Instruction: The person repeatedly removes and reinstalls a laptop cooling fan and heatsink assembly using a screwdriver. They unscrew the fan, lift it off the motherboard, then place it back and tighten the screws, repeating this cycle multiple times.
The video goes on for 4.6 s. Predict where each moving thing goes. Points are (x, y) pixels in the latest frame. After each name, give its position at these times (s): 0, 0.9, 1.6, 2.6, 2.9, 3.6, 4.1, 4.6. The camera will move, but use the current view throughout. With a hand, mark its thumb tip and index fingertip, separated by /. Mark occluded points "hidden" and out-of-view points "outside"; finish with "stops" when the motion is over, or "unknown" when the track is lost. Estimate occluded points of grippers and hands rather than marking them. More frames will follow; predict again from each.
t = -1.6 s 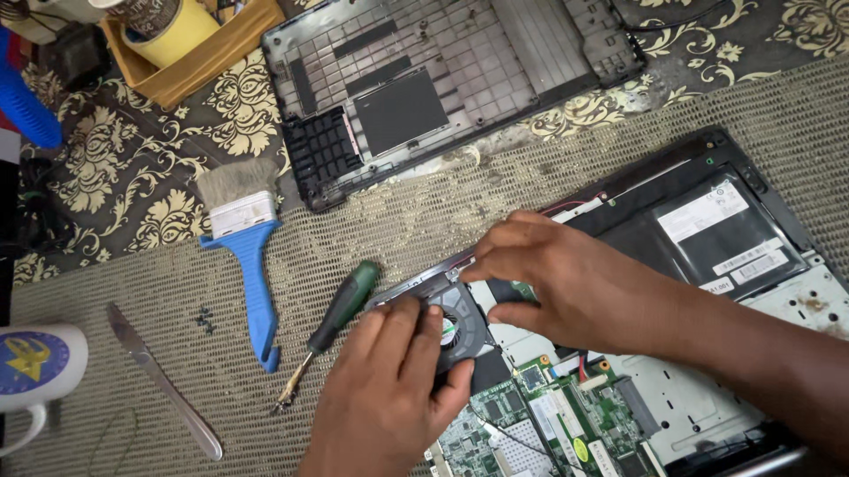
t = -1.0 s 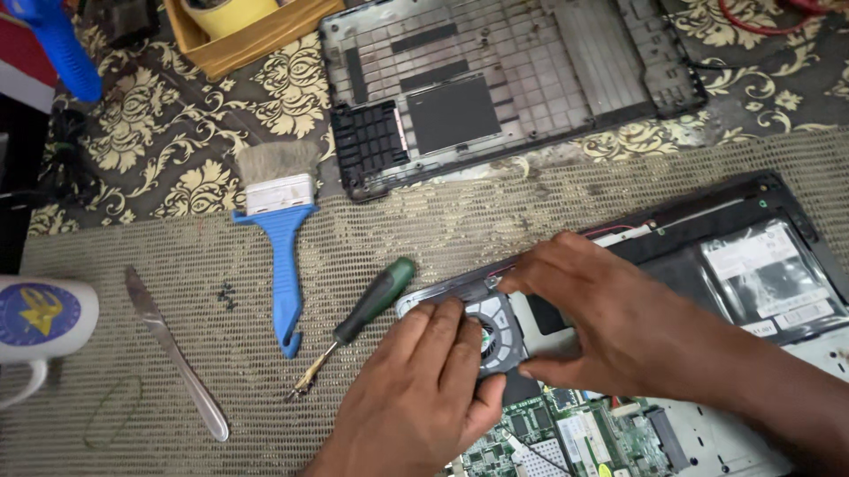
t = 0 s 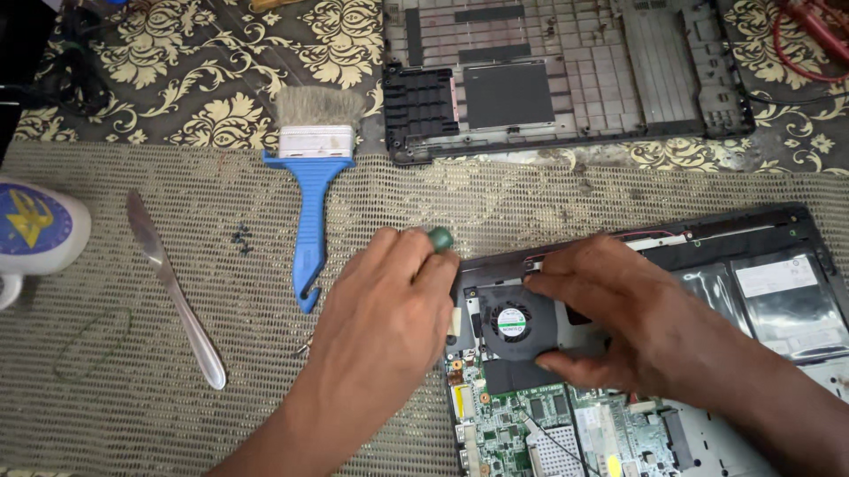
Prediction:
left hand: (451, 284)/(450, 263) (438, 282)/(425, 305) (417, 256)/(421, 272) (435, 278)/(434, 282) (448, 278)/(433, 278) (443, 287)/(436, 285) (454, 294)/(438, 320) (458, 297)/(441, 317)
right hand: (541, 369)/(529, 283) (532, 355)/(509, 279) (536, 364)/(520, 277) (528, 365)/(520, 274) (527, 367)/(524, 275) (523, 365)/(504, 275) (520, 366)/(487, 281) (518, 372)/(497, 282)

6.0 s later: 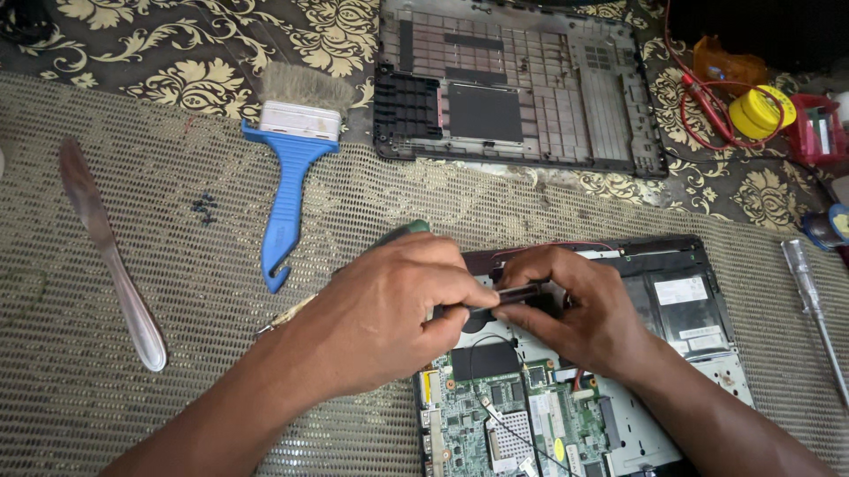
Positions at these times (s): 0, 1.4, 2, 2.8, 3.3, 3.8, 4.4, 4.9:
black laptop cooling fan: (507, 298) (523, 309) (519, 312) (514, 320) (518, 328) hidden hidden hidden
green-handled screwdriver: (391, 238) (391, 238) (392, 239) (392, 239) (362, 190) (419, 233) (411, 229) (409, 232)
left hand: (461, 304)/(496, 298) (423, 293)/(430, 314) (439, 279)/(437, 300) (420, 256)/(415, 229) (403, 204)/(395, 133) (446, 251)/(441, 180) (435, 245)/(426, 172) (432, 247)/(425, 169)
right hand: (498, 321)/(510, 291) (519, 310)/(502, 259) (521, 306)/(513, 265) (556, 274)/(527, 262) (512, 285)/(491, 258) (473, 347)/(445, 306) (482, 331)/(455, 286) (481, 330)/(455, 285)

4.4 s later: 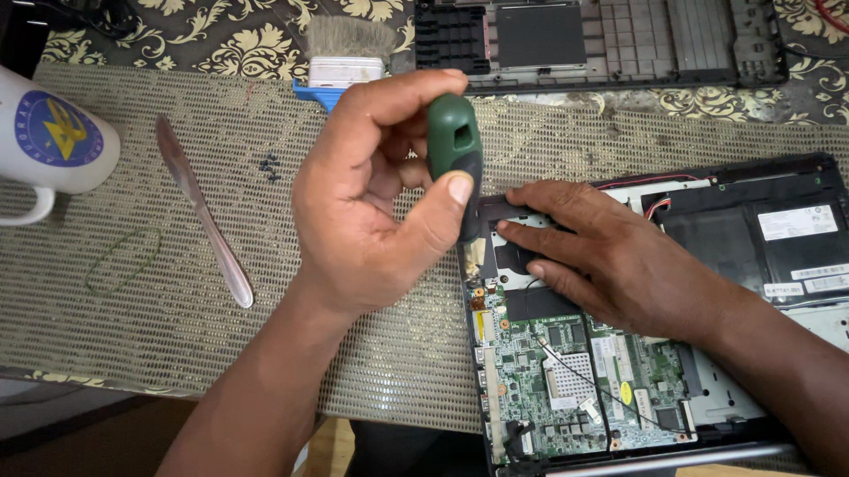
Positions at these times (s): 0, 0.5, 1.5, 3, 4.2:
black laptop cooling fan: hidden hidden hidden (574, 260) (541, 264)
green-handled screwdriver: (458, 172) (456, 175) (475, 219) (433, 168) (453, 188)
left hand: (463, 174)/(447, 94) (460, 176)/(447, 91) (476, 227)/(504, 158) (439, 186)/(431, 94) (454, 204)/(464, 116)
right hand: (534, 272)/(504, 227) (534, 271)/(504, 226) (531, 272)/(502, 227) (569, 300)/(557, 199) (533, 298)/(509, 228)

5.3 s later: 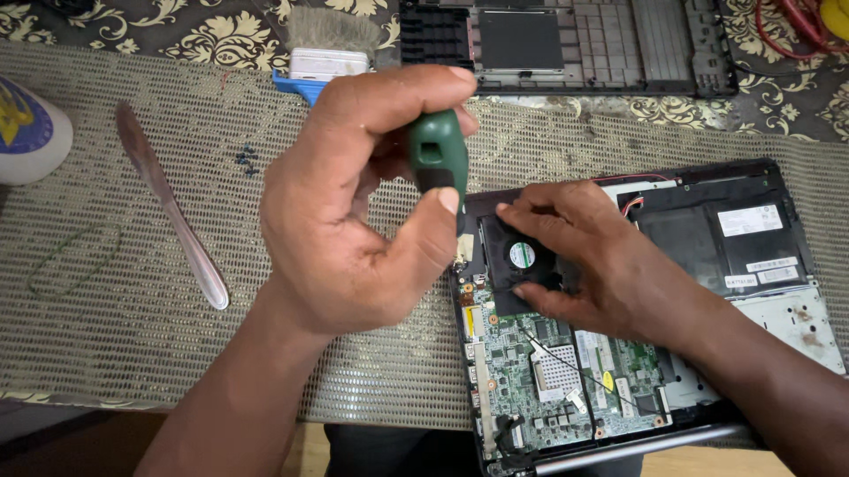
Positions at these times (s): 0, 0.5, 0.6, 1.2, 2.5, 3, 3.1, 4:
black laptop cooling fan: (520, 256) (525, 256) (525, 256) (523, 254) (526, 253) (531, 249) (528, 247) (533, 236)
green-handled screwdriver: (440, 170) (443, 170) (443, 169) (444, 177) (397, 276) (429, 164) stops
left hand: (444, 181)/(450, 92) (452, 182)/(453, 92) (453, 182)/(455, 91) (453, 189)/(456, 95) (449, 199)/(450, 138) (452, 196)/(457, 157) (459, 196)/(463, 157) (511, 222)/(519, 196)
right hand: (518, 292)/(503, 210) (523, 291)/(522, 216) (521, 292)/(525, 217) (521, 294)/(521, 211) (519, 295)/(515, 203) (515, 285)/(527, 201) (510, 287)/(524, 199) (524, 283)/(569, 181)

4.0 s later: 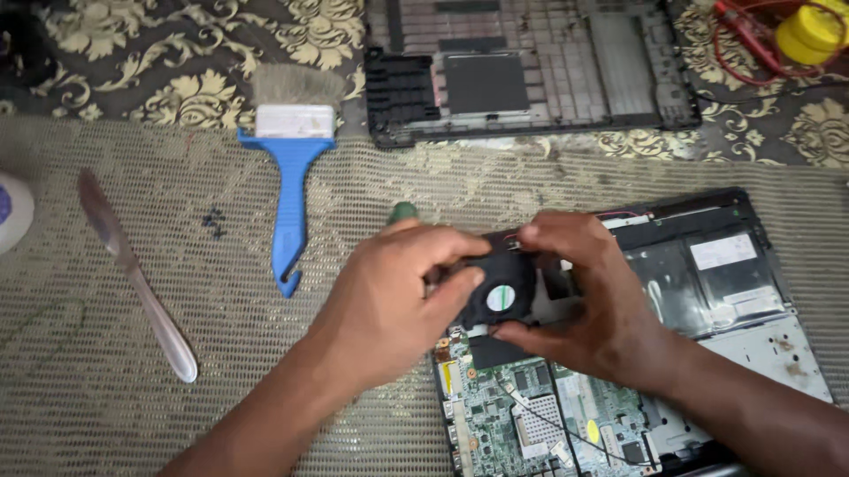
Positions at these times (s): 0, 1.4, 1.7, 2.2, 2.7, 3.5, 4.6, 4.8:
left hand: (476, 279)/(485, 250) (457, 273)/(462, 253) (459, 261)/(460, 250) (459, 261)/(475, 234) (456, 280)/(470, 230) (478, 292)/(480, 242) (472, 298)/(470, 256) (472, 293)/(471, 256)
right hand: (497, 333)/(531, 235) (541, 284)/(524, 246) (538, 278)/(519, 238) (545, 275)/(528, 212) (532, 308)/(521, 235) (529, 269)/(529, 250) (525, 273)/(518, 240) (524, 332)/(522, 243)

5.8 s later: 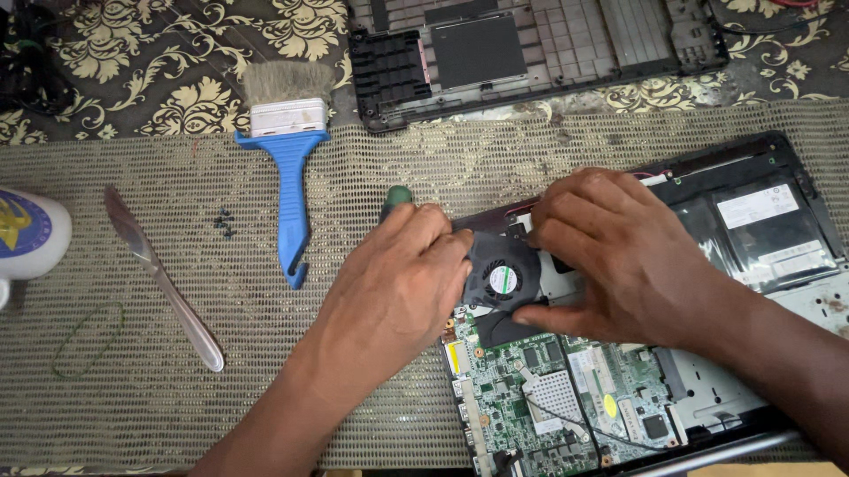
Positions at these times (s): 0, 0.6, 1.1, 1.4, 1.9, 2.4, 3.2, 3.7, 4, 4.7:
black laptop cooling fan: (501, 276) (502, 276) (500, 277) (502, 278) (520, 275) (524, 271) (517, 273) (515, 274) (509, 277) (489, 286)
left hand: (469, 264)/(469, 238) (465, 255)/(441, 282) (457, 253)/(442, 280) (458, 271)/(447, 275) (517, 317)/(513, 260) (518, 308)/(518, 259) (505, 313)/(507, 232) (506, 316)/(496, 226) (412, 199)/(406, 161) (413, 223)/(400, 187)
right hand: (510, 317)/(536, 245) (531, 303)/(512, 230) (525, 304)/(512, 244) (526, 304)/(515, 246) (554, 276)/(537, 196) (626, 156)/(641, 92) (610, 167)/(617, 113) (612, 172)/(612, 124) (605, 177)/(609, 128) (511, 317)/(482, 266)

